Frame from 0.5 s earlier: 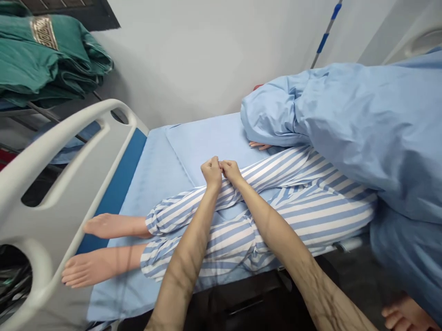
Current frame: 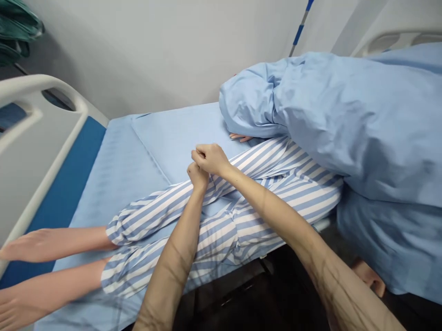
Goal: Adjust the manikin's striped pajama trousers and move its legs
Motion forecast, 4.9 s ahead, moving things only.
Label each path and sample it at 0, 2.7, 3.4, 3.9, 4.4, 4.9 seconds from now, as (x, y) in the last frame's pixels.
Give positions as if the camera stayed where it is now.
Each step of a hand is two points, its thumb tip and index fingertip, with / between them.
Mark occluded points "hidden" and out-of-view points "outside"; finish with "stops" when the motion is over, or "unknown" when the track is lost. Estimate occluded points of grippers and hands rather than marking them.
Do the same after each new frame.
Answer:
left hand: (203, 161)/(203, 171) (248, 144)/(249, 155) (258, 141)/(258, 153) (260, 146)/(257, 156) (138, 199)/(137, 211) (138, 204)/(143, 206)
right hand: (195, 155)/(204, 162) (251, 131)/(249, 141) (266, 126)/(260, 138) (273, 126)/(264, 137) (268, 133)/(264, 142) (131, 195)/(138, 202)

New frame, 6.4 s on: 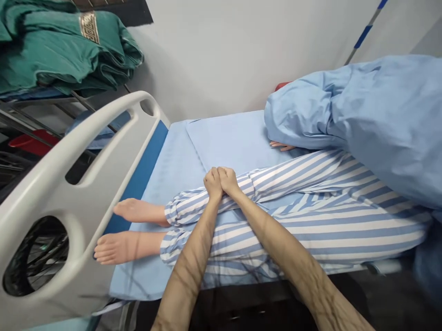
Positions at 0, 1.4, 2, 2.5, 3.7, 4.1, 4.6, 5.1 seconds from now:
left hand: (216, 172)/(219, 179) (228, 166)/(230, 176) (234, 169)/(236, 179) (235, 165)/(237, 174) (254, 162)/(257, 172) (255, 162)/(257, 173) (260, 157)/(262, 168) (259, 157)/(261, 167)
right hand: (219, 169)/(219, 180) (234, 165)/(233, 175) (237, 162)/(238, 172) (246, 162)/(248, 173) (257, 155)/(258, 166) (260, 159)/(260, 169) (263, 154)/(263, 165) (272, 152)/(273, 164)

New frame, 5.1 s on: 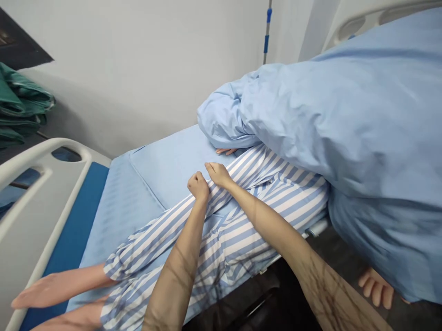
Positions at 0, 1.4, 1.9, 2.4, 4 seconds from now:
blue and white striped pajama trousers: (218, 219) (215, 218) (214, 218) (219, 217) (227, 221)
left hand: (197, 174)/(201, 182) (219, 162)/(222, 170) (220, 160)/(222, 169) (227, 158)/(232, 163) (133, 233)/(142, 237)
right hand: (207, 165)/(210, 176) (222, 150)/(222, 161) unknown

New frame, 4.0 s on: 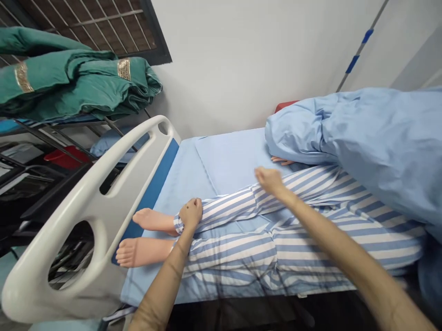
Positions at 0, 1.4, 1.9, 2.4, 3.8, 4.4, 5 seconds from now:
left hand: (195, 200)/(198, 206) (207, 186)/(209, 195) unknown
right hand: (253, 170)/(255, 176) (212, 185)/(211, 195) (207, 190)/(210, 194) (222, 182)/(219, 192) (241, 173)/(241, 183) (246, 171)/(244, 181) (257, 168)/(260, 178)

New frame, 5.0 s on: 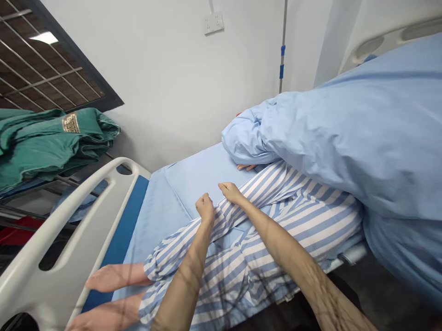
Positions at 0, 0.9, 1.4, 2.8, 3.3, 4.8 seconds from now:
left hand: (206, 193)/(209, 201) (222, 186)/(224, 194) unknown
right hand: (219, 184)/(224, 192) (231, 178)/(234, 187) (228, 174)/(230, 180) (244, 167)/(243, 175) (248, 159)/(248, 167) (261, 161)/(260, 167)

